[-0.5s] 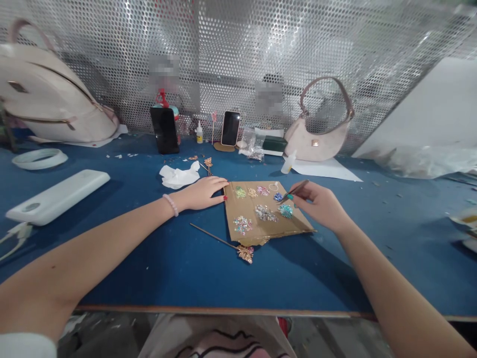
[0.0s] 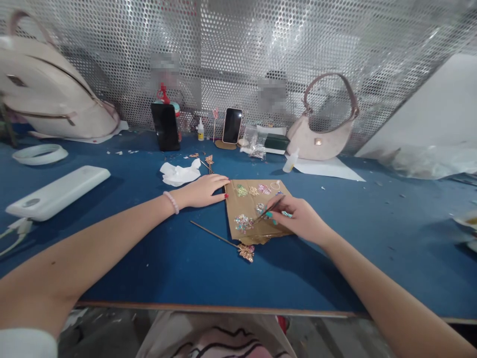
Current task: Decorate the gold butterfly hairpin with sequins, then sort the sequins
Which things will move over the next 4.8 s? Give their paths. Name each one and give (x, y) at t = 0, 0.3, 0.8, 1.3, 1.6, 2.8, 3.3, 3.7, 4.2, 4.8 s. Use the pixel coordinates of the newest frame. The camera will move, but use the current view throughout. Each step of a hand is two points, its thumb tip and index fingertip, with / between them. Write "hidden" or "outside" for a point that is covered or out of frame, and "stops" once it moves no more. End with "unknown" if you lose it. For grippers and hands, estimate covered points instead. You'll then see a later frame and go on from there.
metal tweezers: (268, 209) (268, 209) (268, 209) (271, 207) (295, 193) (264, 211) stops
right hand: (270, 213)/(269, 214) (270, 213)/(269, 215) (269, 213)/(268, 214) (270, 210)/(268, 210) (291, 196)/(292, 193) (264, 215)/(261, 217) (263, 216)/(261, 217) (265, 215)/(261, 218) (266, 215)/(263, 219) (265, 216)/(268, 221)

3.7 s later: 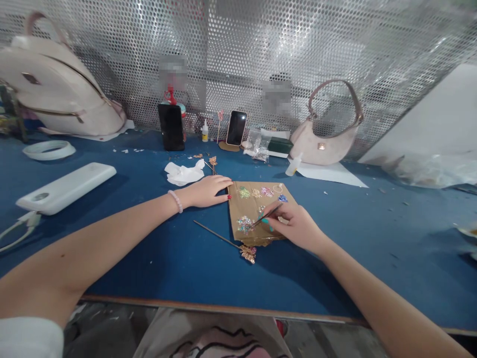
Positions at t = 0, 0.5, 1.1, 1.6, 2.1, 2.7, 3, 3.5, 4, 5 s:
metal tweezers: (268, 214) (267, 214) (268, 214) (268, 214) (268, 213) (268, 213) (267, 214) (268, 213) (269, 213) (306, 197)
right hand: (268, 217)/(264, 220) (269, 218)/(265, 221) (268, 218)/(271, 223) (267, 218)/(266, 220) (268, 218)/(266, 221) (267, 218)/(265, 219) (267, 218)/(267, 221) (266, 218)/(264, 219) (267, 217)/(264, 216) (305, 201)/(302, 199)

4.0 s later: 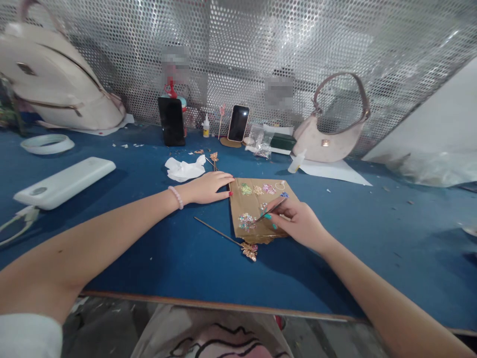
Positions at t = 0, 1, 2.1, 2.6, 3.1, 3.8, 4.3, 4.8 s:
metal tweezers: (271, 210) (309, 195) (275, 208) (265, 215) stops
right hand: (270, 214)/(266, 214) (308, 198)/(306, 196) (275, 211)/(271, 209) (267, 220)/(263, 221) stops

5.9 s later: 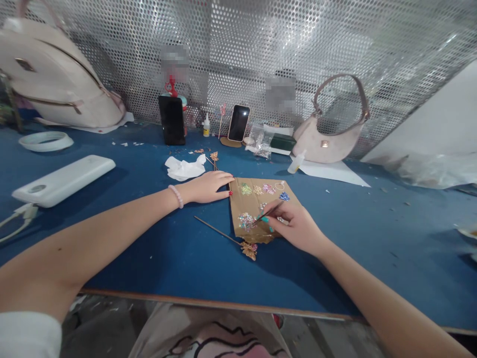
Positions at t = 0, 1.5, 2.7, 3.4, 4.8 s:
metal tweezers: (268, 212) (278, 205) (265, 213) (264, 212) (268, 213)
right hand: (266, 218)/(262, 217) (277, 210)/(275, 209) (264, 218)/(261, 216) (263, 217)/(259, 214) (267, 218)/(263, 219)

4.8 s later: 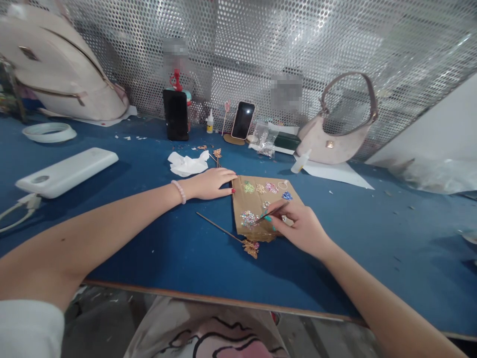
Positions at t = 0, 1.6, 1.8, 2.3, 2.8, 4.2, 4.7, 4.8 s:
metal tweezers: (271, 212) (312, 195) (313, 193) (271, 205) (267, 208) (314, 194) (315, 193) (306, 195)
right hand: (270, 216)/(266, 218) (312, 199)/(310, 196) (312, 196)/(311, 194) (273, 210)/(269, 207) (268, 212)/(264, 213) (310, 196)/(312, 194) (310, 196)/(312, 193) (302, 197)/(301, 194)

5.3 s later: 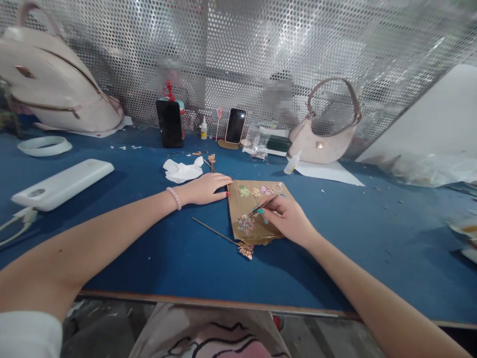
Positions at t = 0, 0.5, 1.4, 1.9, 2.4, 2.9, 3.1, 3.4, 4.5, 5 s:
metal tweezers: (262, 206) (259, 207) (259, 208) (260, 208) (276, 201) (304, 193) (303, 195) (302, 192) (260, 211) (261, 210)
right hand: (262, 211)/(258, 208) (259, 212)/(256, 211) (260, 213)/(256, 211) (260, 213)/(257, 210) (271, 205)/(271, 202) (302, 195)/(303, 192) (301, 198)/(303, 195) (299, 196)/(299, 193) (260, 217)/(258, 219) (261, 216)/(258, 216)

